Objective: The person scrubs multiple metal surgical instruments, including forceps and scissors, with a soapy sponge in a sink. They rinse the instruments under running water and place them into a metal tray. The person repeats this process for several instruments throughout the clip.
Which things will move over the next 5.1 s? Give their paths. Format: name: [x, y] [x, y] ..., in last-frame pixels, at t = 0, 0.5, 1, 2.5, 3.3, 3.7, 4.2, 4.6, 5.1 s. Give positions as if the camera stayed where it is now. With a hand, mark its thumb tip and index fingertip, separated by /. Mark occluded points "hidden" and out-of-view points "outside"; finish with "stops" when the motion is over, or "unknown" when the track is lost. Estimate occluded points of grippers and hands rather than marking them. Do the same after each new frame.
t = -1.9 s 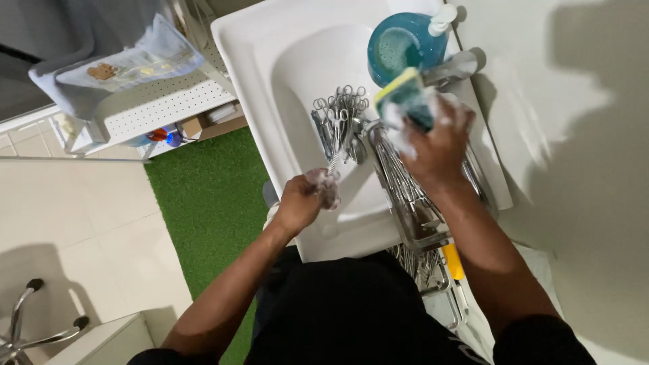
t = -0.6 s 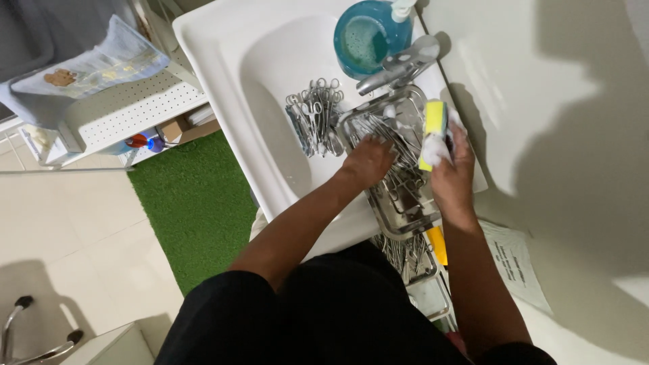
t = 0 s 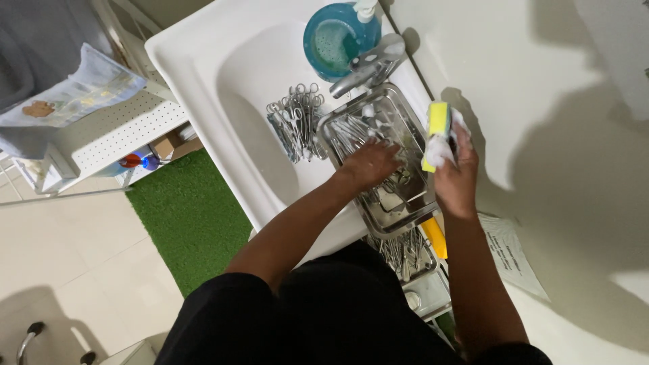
yellow and green sponge: [438, 135] [451, 132] [343, 131] [312, 176] [333, 213] [314, 176] [307, 132] [278, 118] [257, 190]
steel surgical scissors: hidden [402, 161] [299, 142] [302, 197] [327, 210] [301, 203] [288, 172] [273, 180] [236, 176]
left hand: [391, 175]/[399, 166] [407, 162]/[409, 159] [292, 157]/[280, 141] [297, 186]/[309, 177] [323, 219]/[334, 209] [297, 208]/[300, 189] [285, 194]/[289, 173] [267, 198]/[270, 172] [218, 173]/[239, 154]
right hand: [440, 154]/[448, 121] [451, 151]/[457, 116] [349, 159]/[350, 127] [332, 206]/[310, 189] [338, 229]/[335, 219] [324, 198]/[317, 186] [318, 161]/[300, 145] [294, 148]/[271, 136] [279, 216]/[259, 196]

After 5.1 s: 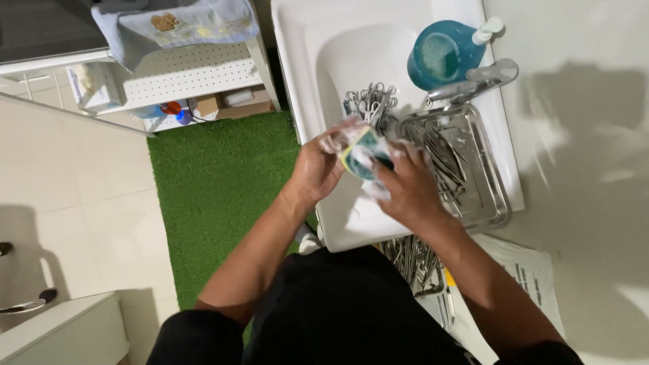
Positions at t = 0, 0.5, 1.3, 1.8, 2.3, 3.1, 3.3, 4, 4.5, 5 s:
yellow and green sponge: [365, 153] [387, 150] [379, 153] [389, 142] [390, 140] [396, 145] [406, 125] [431, 77] [464, 140] [508, 163]
steel surgical scissors: [343, 137] [343, 96] [361, 97] [366, 97] [362, 92] [363, 100] [366, 105] [358, 134] [349, 135] [348, 137]
left hand: [329, 128]/[352, 118] [337, 100]/[355, 96] [364, 116]/[369, 87] [376, 118]/[383, 96] [373, 120]/[381, 95] [365, 128]/[375, 117] [364, 133]/[378, 126] [351, 150]/[364, 141] [347, 137]/[346, 129] [350, 145]/[337, 143]
right hand: [375, 185]/[369, 159] [401, 183]/[388, 151] [387, 178]/[381, 139] [391, 168]/[395, 128] [389, 160]/[389, 126] [409, 170]/[403, 138] [412, 155]/[409, 127] [429, 107]/[433, 91] [466, 167]/[475, 139] [504, 178]/[510, 160]

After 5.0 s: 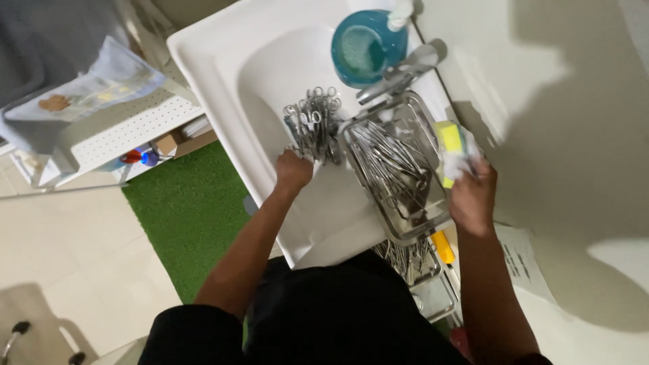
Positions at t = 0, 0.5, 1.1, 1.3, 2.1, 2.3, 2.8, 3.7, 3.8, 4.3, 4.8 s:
yellow and green sponge: [452, 152] [451, 164] [469, 166] [467, 167] [449, 185] [447, 182] [452, 190] [447, 189] [439, 180] [380, 129] [380, 129]
steel plier-like forceps: hidden hidden hidden hidden [419, 145] [430, 136] [323, 168] [318, 167] [320, 168] [331, 173] [333, 175]
left hand: [305, 160]/[294, 160] [397, 146]/[397, 141] [416, 164]/[421, 152] [424, 161]/[420, 150] [420, 161]/[433, 151] [421, 145]/[439, 130] [325, 140]/[322, 142] [334, 148]/[328, 144] [338, 150]/[332, 145] [344, 151]/[345, 154] [341, 147]/[341, 149]
right hand: [452, 169]/[454, 148] [461, 186]/[468, 164] [475, 181]/[478, 161] [470, 176]/[469, 163] [439, 191]/[441, 176] [437, 192]/[440, 179] [444, 192]/[444, 182] [438, 191]/[439, 180] [430, 185]/[434, 175] [382, 153]/[394, 117] [385, 154]/[391, 121]

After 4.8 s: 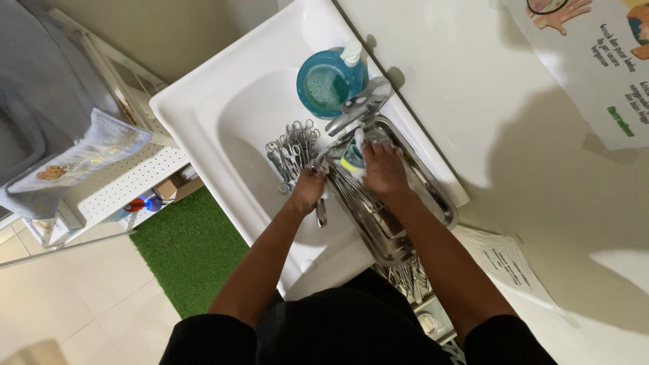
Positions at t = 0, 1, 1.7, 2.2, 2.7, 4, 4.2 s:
yellow and green sponge: [355, 154] [363, 157] [385, 145] [374, 153] [363, 151] [340, 167] [343, 172]
steel plier-like forceps: [319, 201] [325, 217] [337, 201] [323, 207] [319, 214] stops
steel instrument tray: [386, 191] [393, 196] [403, 177] [387, 184] stops
left hand: [323, 173]/[324, 174] [333, 194]/[330, 189] [344, 173]/[347, 168] [330, 181]/[327, 177] [334, 181]/[327, 182] [326, 199]/[330, 189] [327, 194]/[330, 189]
right hand: [363, 178]/[365, 145] [363, 178]/[375, 148] [389, 165]/[402, 132] [388, 162]/[391, 142] [366, 168]/[375, 138] [347, 185]/[349, 151] [348, 190]/[356, 159]

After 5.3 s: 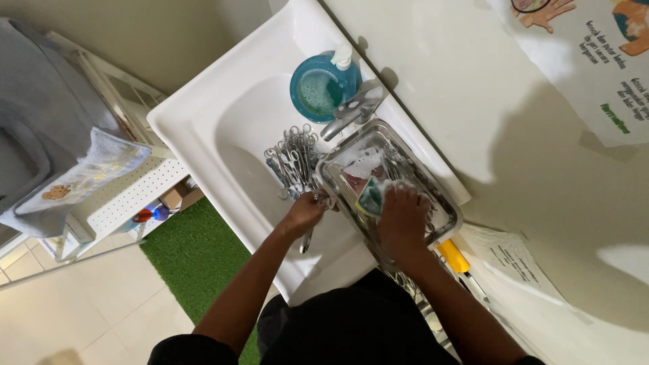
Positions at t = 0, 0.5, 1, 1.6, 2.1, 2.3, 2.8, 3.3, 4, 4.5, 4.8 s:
yellow and green sponge: [372, 198] [357, 208] [351, 208] [340, 174] [301, 137] [292, 158] [296, 159] [381, 139] [399, 142] [397, 145] [373, 159]
steel plier-like forceps: [310, 225] [308, 229] [306, 232] [292, 188] [297, 196] [290, 201] [289, 200] [288, 179] [315, 159] [315, 161] [304, 161]
left hand: [332, 200]/[336, 202] [325, 207]/[332, 202] [319, 203]/[325, 205] [297, 192]/[298, 171] [293, 207]/[297, 188] [290, 203]/[294, 184] [292, 202]/[296, 181] [275, 174]/[303, 179] [310, 149]/[308, 158] [304, 147]/[309, 171] [286, 154]/[288, 161]
right hand: [374, 217]/[391, 185] [360, 227]/[377, 190] [366, 224]/[365, 195] [333, 184]/[334, 171] [323, 165]/[304, 150] [306, 186]/[295, 172] [312, 177]/[296, 171] [370, 148]/[370, 128] [399, 146]/[383, 129] [393, 151]/[382, 132] [376, 146]/[361, 140]

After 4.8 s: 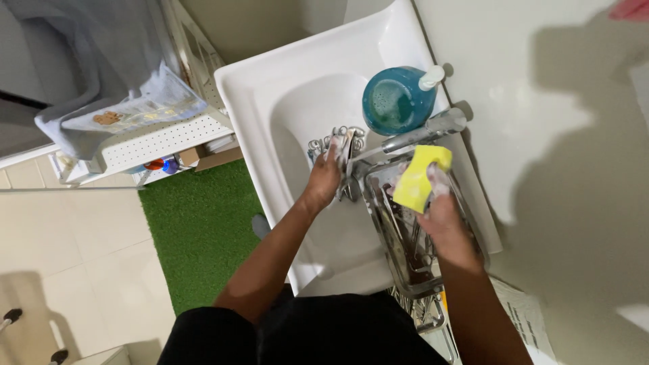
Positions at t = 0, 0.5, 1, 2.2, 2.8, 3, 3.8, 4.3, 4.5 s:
yellow and green sponge: [422, 177] [396, 151] [382, 118] [388, 174] [378, 152] [379, 153] [383, 150] [393, 118] [360, 145]
steel plier-like forceps: [345, 158] [345, 146] [345, 160] [343, 187] [348, 182] [350, 183] [351, 180] [356, 176] [350, 186]
left hand: [333, 147]/[328, 154] [330, 143]/[344, 155] [331, 149]/[336, 143] [331, 162]/[361, 175] [341, 166]/[361, 184] [348, 171]/[362, 182] [341, 162]/[352, 174] [354, 179]/[369, 165] [302, 144]/[361, 153]
right hand: [431, 166]/[415, 156] [378, 170]/[398, 143] [364, 141]/[362, 130] [388, 180]/[377, 152] [374, 195]/[370, 162] [369, 182]/[371, 155] [379, 182]/[385, 149] [388, 145]/[389, 118] [366, 179]/[353, 151]

